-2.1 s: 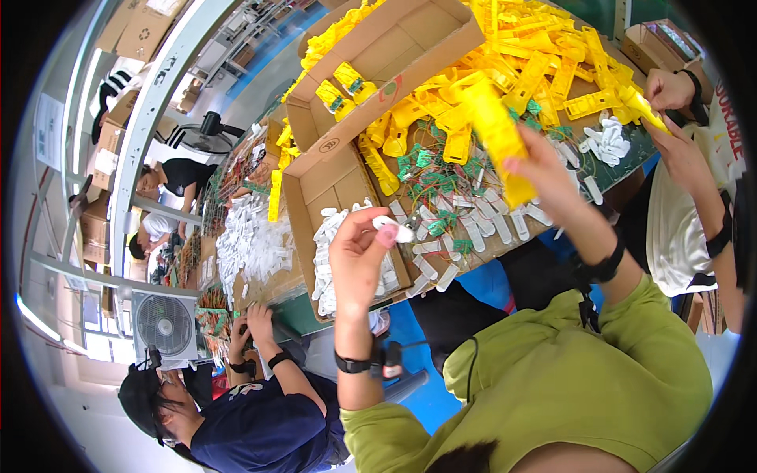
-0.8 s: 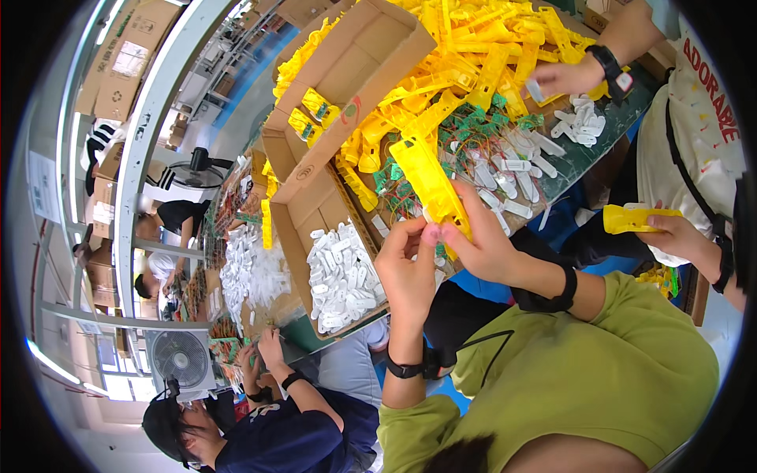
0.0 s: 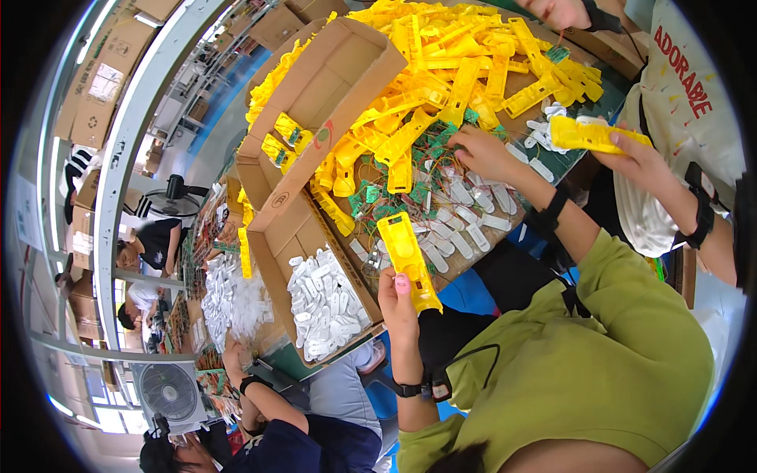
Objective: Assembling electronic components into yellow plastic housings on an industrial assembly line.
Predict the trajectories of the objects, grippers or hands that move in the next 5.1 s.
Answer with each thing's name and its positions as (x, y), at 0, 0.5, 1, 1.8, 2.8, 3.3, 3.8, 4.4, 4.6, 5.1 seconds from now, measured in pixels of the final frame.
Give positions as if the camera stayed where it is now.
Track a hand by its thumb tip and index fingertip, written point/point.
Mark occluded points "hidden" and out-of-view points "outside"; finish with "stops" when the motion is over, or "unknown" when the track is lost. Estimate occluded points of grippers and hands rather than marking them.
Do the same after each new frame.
yellow plastic housing: (408, 260) (403, 258) (400, 258) (391, 257) (406, 150) (460, 157) (478, 158) (486, 159) (485, 160) (479, 188)
small white plastic piece: hidden hidden hidden hidden (416, 215) hidden hidden (475, 225) (477, 228) (500, 256)
green circuit board with wires and battery: hidden hidden hidden hidden (486, 170) (541, 195) (548, 199) (555, 213) (555, 210) (553, 193)
left hand: (400, 274)/(405, 271) (399, 273)/(402, 266) (396, 270)/(402, 262) (396, 269)/(399, 262) (478, 194)/(458, 158) (514, 206)/(489, 166) (527, 209)/(509, 169) (539, 237)/(529, 192) (540, 229)/(527, 189) (547, 215)/(522, 181)
right hand: (460, 151)/(455, 145) (450, 142)/(451, 138) (478, 112)/(476, 108) (463, 100)/(467, 95) (510, 170)/(507, 159) (573, 198)/(558, 206) (565, 223)/(574, 213) (579, 221)/(589, 215) (578, 217)/(588, 212) (580, 197)/(585, 204)

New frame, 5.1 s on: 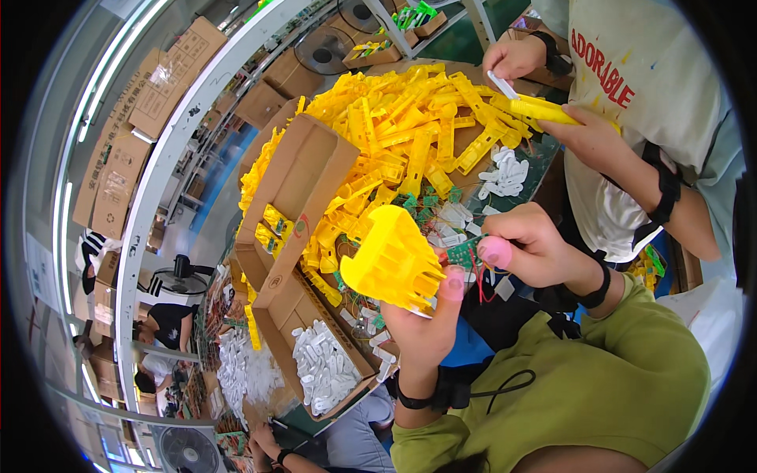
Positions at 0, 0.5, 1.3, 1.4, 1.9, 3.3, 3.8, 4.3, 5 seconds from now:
yellow plastic housing: (396, 265) (370, 255) (363, 262) (364, 262) (375, 262) (408, 247) (394, 266) (408, 244) (469, 253)
small white plastic piece: (421, 312) hidden hidden hidden (385, 305) (394, 287) (386, 299) (397, 296) (455, 289)
green circuit board with wires and battery: (462, 254) (445, 276) (389, 304) (387, 304) (403, 307) (411, 293) (412, 317) (415, 303) (466, 298)
left hand: (457, 274)/(432, 252) (386, 286)/(410, 246) (330, 287)/(387, 254) (333, 283)/(391, 256) (345, 283)/(377, 236) (408, 311)/(393, 301) (413, 331)/(399, 310) (419, 318)/(388, 298) (456, 310)/(449, 298)
right hand: (483, 253)/(500, 253) (463, 270)/(485, 269) (402, 303)/(420, 303) (398, 303)/(417, 301) (408, 305)/(385, 297) (420, 296)/(395, 269) (421, 319)/(390, 278) (430, 307)/(401, 264) (481, 310)/(472, 274)

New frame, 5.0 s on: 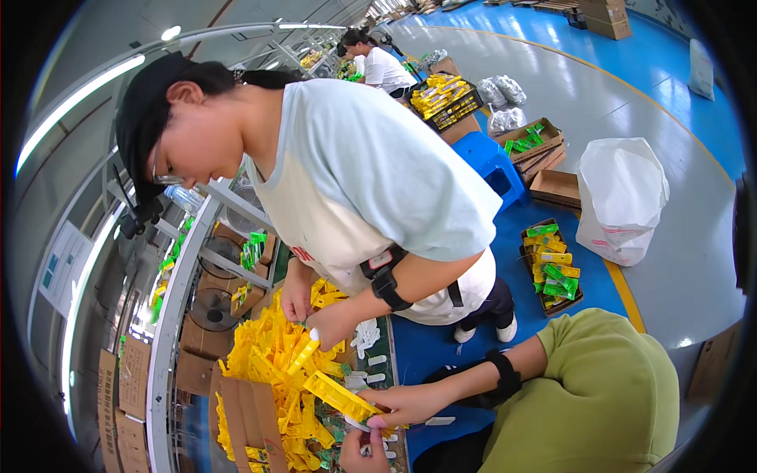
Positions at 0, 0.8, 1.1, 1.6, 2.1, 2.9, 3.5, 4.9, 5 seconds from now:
yellow plastic housing: (345, 401) (357, 399) (357, 402) (355, 404) (357, 390) (371, 405) (365, 420) (325, 409) (323, 414)
small white plastic piece: (356, 423) (371, 423) (371, 423) (369, 425) (369, 411) hidden hidden (341, 438) (338, 442)
green circuit board with wires and battery: (368, 423) (384, 419) (383, 419) (380, 421) hidden hidden hidden (349, 433) (347, 438)
left hand: (373, 433)/(365, 430) (390, 427)/(384, 430) (389, 427)/(384, 430) (386, 429)/(384, 433) (390, 418)/(385, 421) (394, 419)/(388, 428) (398, 438)/(394, 446) (360, 441)/(346, 442) (356, 444)/(344, 446)
right hand: (372, 423)/(356, 410) (387, 419)/(371, 406) (385, 420)/(374, 410) (381, 422)/(371, 412) (383, 410)/(372, 399) (386, 414)/(372, 404) (386, 434)/(373, 424) (348, 431)/(330, 420) (345, 436)/(329, 425)

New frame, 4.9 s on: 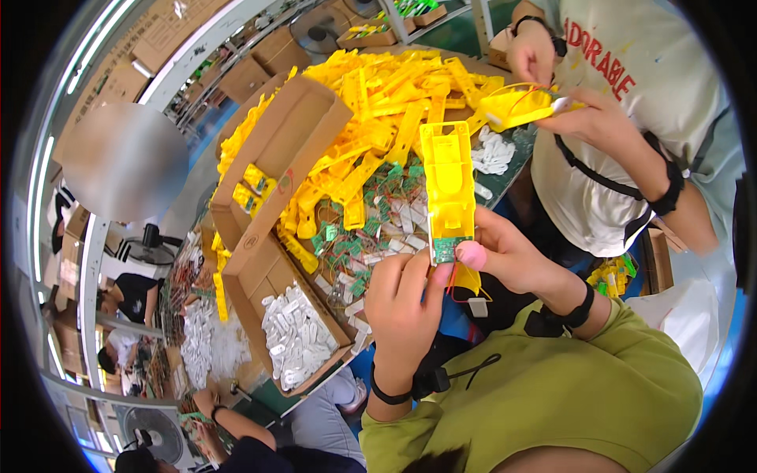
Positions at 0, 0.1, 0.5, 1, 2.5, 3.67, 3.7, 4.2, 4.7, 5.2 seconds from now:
yellow plastic housing: (451, 195) (442, 199) (416, 216) (410, 225) (436, 261) (391, 272) (391, 271) (390, 278) stops
small white plastic piece: (431, 246) (422, 248) (395, 252) (393, 267) hidden hidden hidden hidden hidden hidden
green circuit board with wires and battery: (447, 250) (438, 253) (412, 260) (414, 280) (441, 293) hidden hidden hidden hidden hidden
left hand: (440, 267)/(429, 257) (433, 268)/(422, 259) (406, 280)/(393, 275) (410, 291)/(389, 256) (445, 300)/(433, 286) (404, 293)/(394, 281) (404, 293)/(394, 282) (401, 295)/(394, 287) (406, 294)/(398, 286) (408, 290)/(398, 277)
right hand: (463, 250)/(437, 213) (454, 253)/(428, 217) (424, 261)/(400, 226) (427, 281)/(396, 234) (455, 286)/(429, 260) (418, 295)/(395, 263) (418, 295)/(395, 263) (418, 297)/(395, 269) stops

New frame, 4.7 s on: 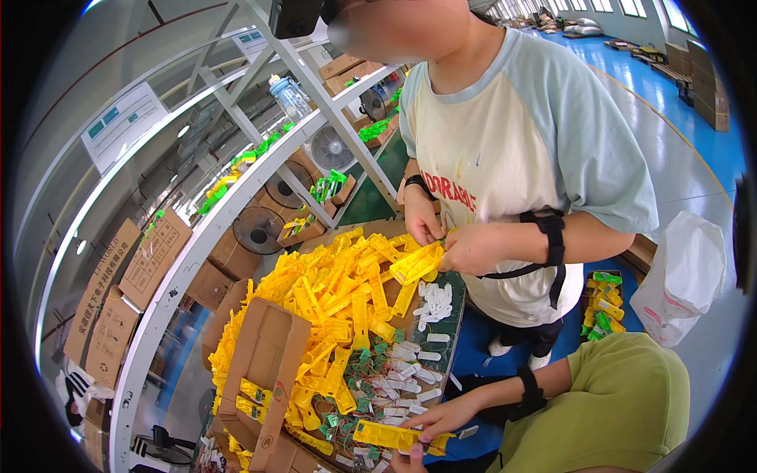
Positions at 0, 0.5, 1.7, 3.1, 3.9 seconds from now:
yellow plastic housing: (395, 436) (392, 439) (418, 432) (444, 411) (446, 414)
green circuit board with wires and battery: hidden hidden (435, 442) (459, 423) (462, 425)
left hand: (414, 444)/(406, 440) (414, 440)/(402, 434) (427, 438)/(421, 433) (451, 420)/(451, 413) (455, 423)/(451, 415)
right hand: (420, 439)/(394, 431) (419, 440)/(393, 433) (561, 168)/(548, 149) (541, 400)/(539, 399) (540, 402)/(538, 402)

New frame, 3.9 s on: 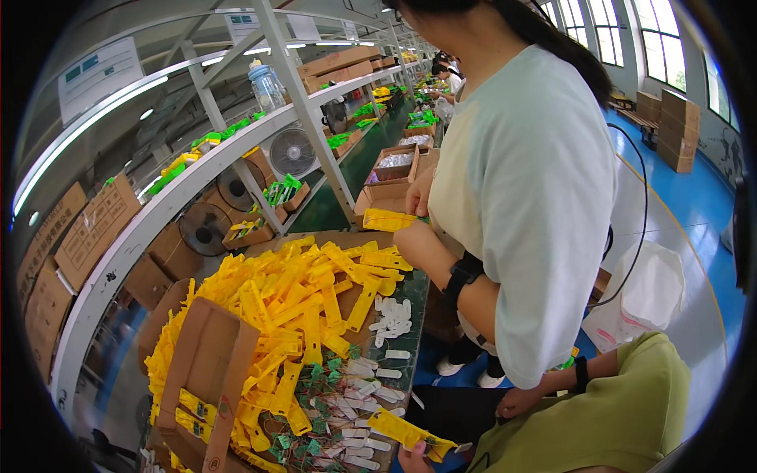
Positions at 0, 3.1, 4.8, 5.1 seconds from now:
left hand: (418, 443)/(413, 435) outside outside unknown

